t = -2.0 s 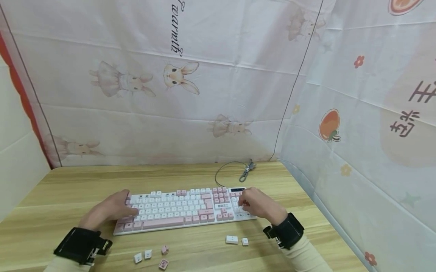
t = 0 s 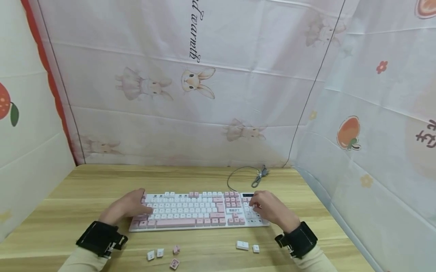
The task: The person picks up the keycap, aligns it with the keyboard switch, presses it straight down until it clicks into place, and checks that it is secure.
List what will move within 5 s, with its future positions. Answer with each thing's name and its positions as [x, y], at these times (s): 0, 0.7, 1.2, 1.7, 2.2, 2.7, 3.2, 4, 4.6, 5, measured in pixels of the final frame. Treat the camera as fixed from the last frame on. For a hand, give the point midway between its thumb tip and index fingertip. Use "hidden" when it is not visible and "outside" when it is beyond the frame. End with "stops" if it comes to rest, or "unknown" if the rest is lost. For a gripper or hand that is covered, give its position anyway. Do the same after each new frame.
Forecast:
right hand: [249, 207] [249, 206] [249, 206] [252, 212] [253, 213] stops

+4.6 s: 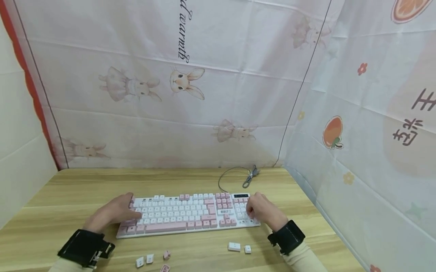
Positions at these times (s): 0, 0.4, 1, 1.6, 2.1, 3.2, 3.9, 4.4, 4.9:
small white keycap: [248, 249] [248, 249] [248, 249] [248, 249] [248, 249] [247, 247] [247, 242] [249, 235] [250, 229]
right hand: [246, 213] [247, 214] [246, 216] [242, 227] [241, 239] [242, 250] [242, 244] [244, 236] [246, 230]

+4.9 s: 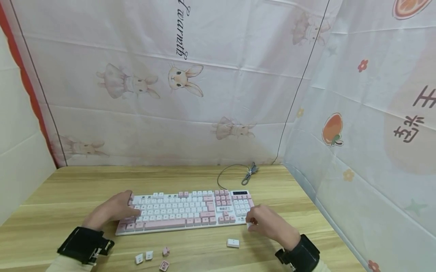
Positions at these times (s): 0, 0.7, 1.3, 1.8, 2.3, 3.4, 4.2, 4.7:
small white keycap: [249, 226] [250, 220] [250, 216] stops
right hand: [245, 227] [246, 221] [247, 218] stops

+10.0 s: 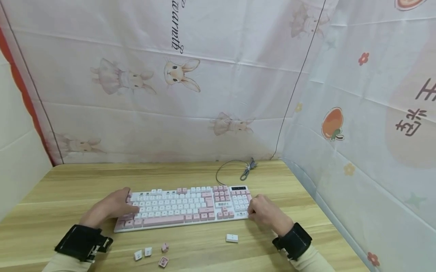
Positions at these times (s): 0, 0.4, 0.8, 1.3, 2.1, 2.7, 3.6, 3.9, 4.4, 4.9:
right hand: [252, 215] [247, 213] [242, 213] [235, 221] [226, 231] [225, 239] [225, 240] [226, 240] [226, 239] [228, 235]

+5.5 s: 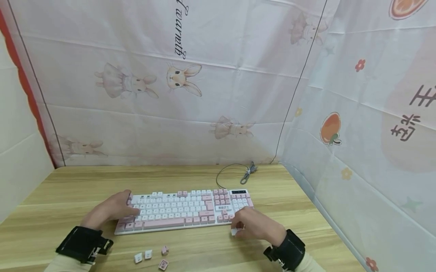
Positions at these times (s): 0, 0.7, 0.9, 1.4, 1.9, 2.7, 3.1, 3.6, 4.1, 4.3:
wide white keycap: [236, 231] [238, 229] [239, 228] [242, 224] [244, 219] [244, 216] [241, 215] stops
right hand: [230, 233] [232, 230] [234, 229] [238, 225] [240, 220] [240, 216] stops

